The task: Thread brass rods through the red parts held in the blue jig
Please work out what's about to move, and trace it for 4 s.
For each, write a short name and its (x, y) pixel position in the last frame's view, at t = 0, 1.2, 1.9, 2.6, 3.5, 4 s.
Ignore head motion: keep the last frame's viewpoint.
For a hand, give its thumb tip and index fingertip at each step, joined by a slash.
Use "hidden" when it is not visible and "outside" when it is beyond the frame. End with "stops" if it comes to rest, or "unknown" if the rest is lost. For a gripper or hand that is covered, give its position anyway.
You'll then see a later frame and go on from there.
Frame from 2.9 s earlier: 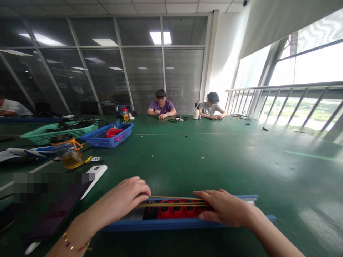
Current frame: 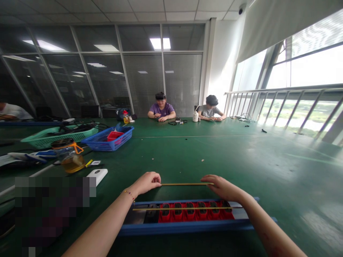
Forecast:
thin brass rod: (190, 183) hidden (192, 184) (190, 183) (192, 178) (188, 201)
thin brass rod: (190, 185) hidden (192, 185) (190, 184) (192, 178) (187, 205)
thin brass rod: (185, 208) (181, 209) (192, 190) (189, 186) (192, 179) (187, 207)
right hand: (208, 185)/(201, 182) (221, 202)/(218, 205) (232, 186)/(232, 190) (215, 186)/(211, 183) (222, 181)/(220, 183) (227, 193)/(225, 194)

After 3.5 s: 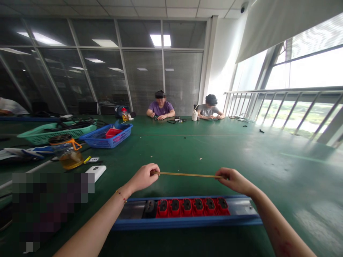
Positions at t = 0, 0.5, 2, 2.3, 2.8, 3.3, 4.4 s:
thin brass rod: (189, 175) (185, 196) (185, 196) (184, 198) (183, 192) (182, 177) (183, 182)
thin brass rod: (189, 175) (183, 200) (183, 200) (183, 200) (183, 200) (183, 200) (179, 192)
thin brass rod: (189, 176) (183, 202) stops
left hand: (157, 176)/(158, 177) (151, 187)/(154, 181) (147, 195)/(142, 206) (147, 198)/(143, 205) (145, 189)/(148, 188) (152, 175)/(153, 178) (153, 180)/(154, 184)
right hand: (219, 179)/(216, 180) (223, 189)/(221, 191) (219, 195)/(218, 200) (218, 196)/(219, 201) (219, 194)/(218, 195) (221, 191)/(224, 197) (225, 177)/(228, 184)

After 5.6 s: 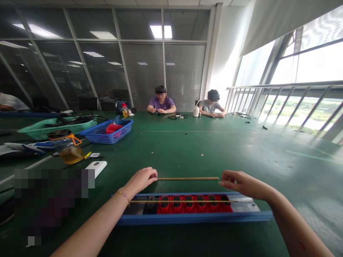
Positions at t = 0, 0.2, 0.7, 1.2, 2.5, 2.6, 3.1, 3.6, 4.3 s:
thin brass rod: (188, 178) (188, 178) (188, 179) (186, 178) (186, 174) (188, 173) (189, 195) stops
thin brass rod: (188, 179) (188, 179) (188, 179) (186, 179) (186, 174) (188, 174) (186, 201) stops
thin brass rod: (182, 201) (181, 201) (191, 180) (185, 182) (186, 174) (188, 175) (186, 203) stops
left hand: (158, 178)/(156, 180) (157, 178)/(157, 179) (157, 177)/(157, 180) (162, 181)/(158, 179) (154, 175)/(157, 177) (153, 176)/(158, 177) (156, 205)/(160, 188) (156, 204)/(157, 195) (153, 200)/(156, 195)
right hand: (223, 184)/(225, 187) (229, 205)/(232, 200) (237, 172)/(237, 180) (216, 180)/(219, 185) (219, 176)/(215, 177) (223, 177)/(217, 176) (232, 197)/(224, 189) (227, 195)/(226, 197) (226, 196)/(229, 201)

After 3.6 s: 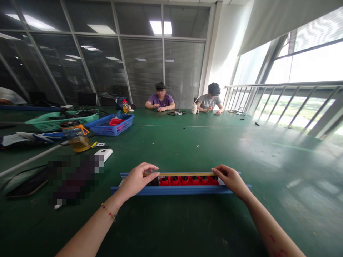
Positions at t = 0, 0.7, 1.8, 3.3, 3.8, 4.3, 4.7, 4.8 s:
thin brass rod: (185, 173) (185, 173) (185, 173) (183, 181) (177, 164) (177, 173) (173, 179) (173, 179)
left hand: (158, 175)/(159, 170) (156, 172)/(158, 171) (156, 172)/(158, 173) (159, 172)/(158, 173) (153, 157)/(153, 158) (154, 164)/(156, 165) (155, 164)/(156, 164) (156, 161)/(157, 161)
right hand: (214, 170)/(214, 174) (213, 170)/(216, 175) (213, 171)/(216, 177) (211, 171)/(211, 172) (219, 161)/(218, 162) (214, 174)/(214, 176) stops

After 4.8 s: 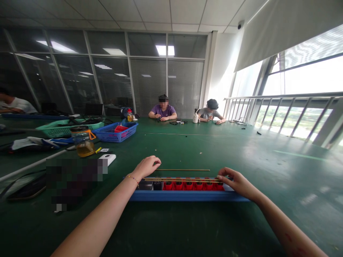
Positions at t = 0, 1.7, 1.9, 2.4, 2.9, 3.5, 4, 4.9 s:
thin brass rod: (183, 178) (183, 178) (183, 178) (188, 170) (187, 164) (185, 168) stops
thin brass rod: (183, 181) (183, 181) (183, 181) (183, 181) (183, 181) (183, 181) (190, 174) (184, 171)
left hand: (160, 165)/(161, 166) (91, 73)/(161, 91) (170, 155)/(170, 156) (165, 174)/(164, 178) (164, 164)/(163, 167) (162, 170)/(162, 170) (162, 170)/(162, 170) (165, 173)/(162, 170)
right hand: (220, 177)/(219, 178) (219, 178)/(219, 180) (220, 179)/(223, 183) (217, 161)/(219, 167) (210, 161)/(211, 161) (225, 184)/(220, 181) (234, 170)/(228, 170) (207, 169)/(206, 171)

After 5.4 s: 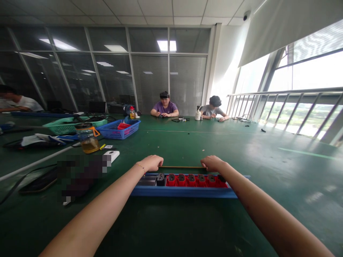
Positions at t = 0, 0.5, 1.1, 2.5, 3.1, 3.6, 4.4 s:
thin brass rod: (183, 167) (188, 155) (191, 172) (191, 173) (191, 173) (192, 174) (187, 165)
thin brass rod: (183, 167) (188, 155) (192, 173) stops
thin brass rod: (183, 168) (188, 155) (192, 175) (192, 177) stops
left hand: (156, 168)/(161, 167) (162, 156)/(164, 157) (166, 167)/(166, 168) (165, 167)/(164, 173) (167, 171)/(167, 175) (170, 172)/(168, 175) (163, 162)/(163, 164)
right hand: (209, 169)/(204, 167) (215, 159)/(211, 161) (218, 170)/(224, 174) (217, 170)/(219, 177) (217, 170)/(218, 177) (217, 170)/(218, 178) (223, 173)/(228, 181)

